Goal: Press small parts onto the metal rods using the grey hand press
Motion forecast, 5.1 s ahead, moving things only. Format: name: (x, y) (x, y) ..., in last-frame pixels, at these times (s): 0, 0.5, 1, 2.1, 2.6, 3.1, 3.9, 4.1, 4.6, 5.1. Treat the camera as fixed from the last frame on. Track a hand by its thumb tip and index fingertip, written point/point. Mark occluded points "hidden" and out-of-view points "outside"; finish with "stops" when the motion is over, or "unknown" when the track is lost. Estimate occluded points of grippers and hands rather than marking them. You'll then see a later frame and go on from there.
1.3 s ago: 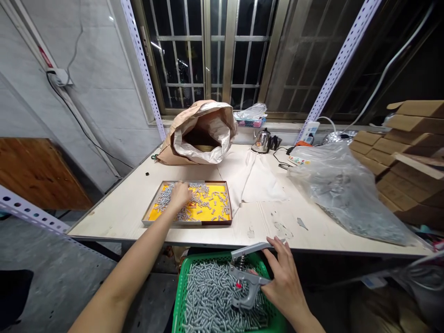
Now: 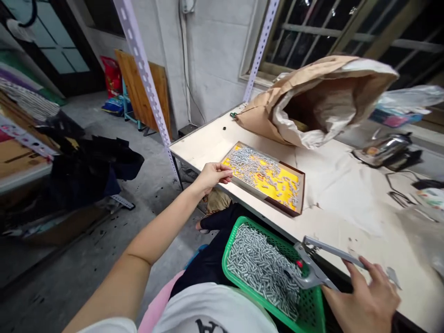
grey hand press: (319, 268) (295, 247) (290, 251) (295, 244) (295, 250) (292, 269) (327, 297) (320, 286) (322, 258) (304, 258)
left hand: (235, 172)/(232, 171) (260, 216)/(256, 197) (278, 256)/(271, 219) (290, 233)/(280, 232) (291, 259)/(283, 263) (284, 269)/(278, 276) (289, 175)/(286, 172) (286, 177)/(286, 177) (307, 242)/(296, 237) (301, 273)/(291, 266)
right hand: (323, 271)/(343, 255) (305, 250)/(320, 236) (308, 262)/(322, 236) (311, 252)/(311, 252) (311, 253)/(322, 241) (314, 286)/(324, 264) (347, 310)/(369, 298) (341, 299)/(360, 286) (346, 276)/(360, 253) (326, 274)/(335, 248)

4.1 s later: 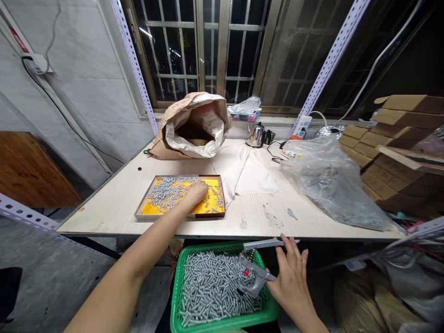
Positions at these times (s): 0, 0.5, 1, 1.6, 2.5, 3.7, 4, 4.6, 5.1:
grey hand press: (257, 269) (247, 244) (238, 254) (235, 255) (234, 255) (262, 270) (261, 270) (236, 243) (236, 250)
left hand: (208, 190)/(208, 190) (227, 242)/(223, 242) (233, 274)/(227, 273) (231, 268)/(227, 269) (225, 269)/(223, 278) (187, 179)/(185, 180) (190, 175)/(188, 176) (227, 252)/(224, 257) (225, 259)/(223, 264)
right hand: (272, 266)/(274, 246) (264, 246)/(261, 222) (255, 255)/(251, 229) (250, 249)/(250, 238) (250, 253)/(248, 236) (270, 269)/(277, 252) (270, 268)/(276, 251) (251, 243)/(249, 220) (252, 249)/(248, 226)

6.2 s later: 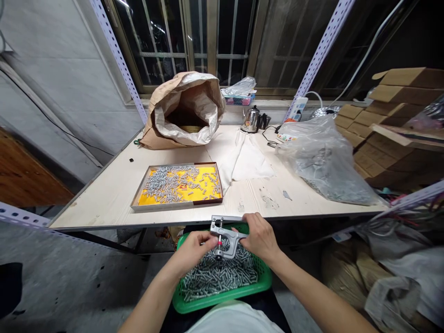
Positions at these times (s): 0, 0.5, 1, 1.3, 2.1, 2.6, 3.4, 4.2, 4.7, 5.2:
grey hand press: (228, 234) (227, 229) (239, 245) (244, 249) (238, 227) (234, 237) (234, 230) (230, 250) (239, 247) (248, 244)
left hand: (220, 239)/(221, 247) (223, 243)/(220, 251) (203, 251)/(202, 261) unknown
right hand: (243, 228)/(243, 224) (240, 224)/(243, 219) (249, 240)/(250, 224) (253, 243)/(257, 228) (252, 225)/(251, 208) (249, 235)/(245, 214) (249, 232)/(246, 229) (241, 250)/(245, 235) unknown

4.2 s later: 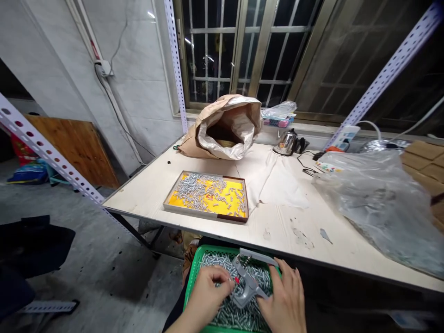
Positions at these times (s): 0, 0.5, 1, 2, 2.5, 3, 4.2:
grey hand press: (250, 279) (261, 279) (272, 279) (253, 267) (255, 274) (257, 281) (258, 280)
left hand: (232, 280)/(231, 290) (219, 207)/(219, 210) unknown

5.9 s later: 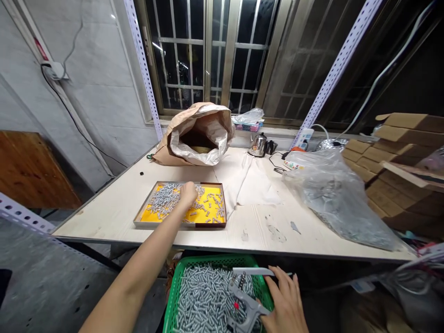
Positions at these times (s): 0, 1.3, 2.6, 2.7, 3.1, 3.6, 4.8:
grey hand press: (249, 300) (243, 272) (234, 274) (235, 272) (250, 288) (251, 285) (237, 272)
left hand: (198, 189)/(196, 187) (228, 285)/(224, 251) (227, 289)/(223, 296) (225, 285)/(221, 292) (200, 229)/(200, 225) (199, 190)/(197, 186) (227, 289)/(222, 289)
right hand: (265, 296)/(264, 276) (262, 273)/(257, 247) (245, 263)/(249, 254) (246, 264)/(250, 251) (260, 281)/(263, 263) (262, 278)/(266, 261) (251, 266)/(252, 247)

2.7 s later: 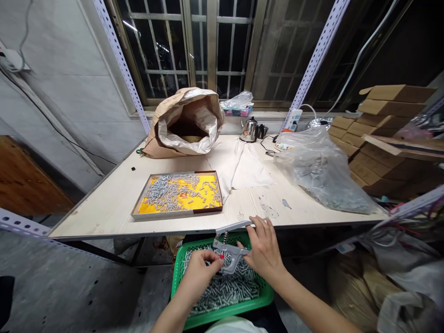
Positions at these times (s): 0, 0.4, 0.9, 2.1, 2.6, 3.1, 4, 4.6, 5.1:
grey hand press: (233, 247) (247, 259) (248, 256) (235, 247) (234, 251) (232, 247) (243, 260) (250, 268) (239, 242)
left hand: (224, 258)/(221, 265) (198, 214)/(197, 211) (193, 178)/(191, 175) (226, 262)/(222, 262) (225, 269)/(221, 267) (212, 241)/(218, 258) (197, 237)/(198, 231) (194, 179)/(192, 177) (225, 251)/(221, 255)
right hand: (243, 239)/(245, 228) (256, 252)/(257, 237) (257, 250)/(260, 235) (247, 241)/(247, 224) (245, 243)/(244, 228) (247, 246)/(244, 245) unknown

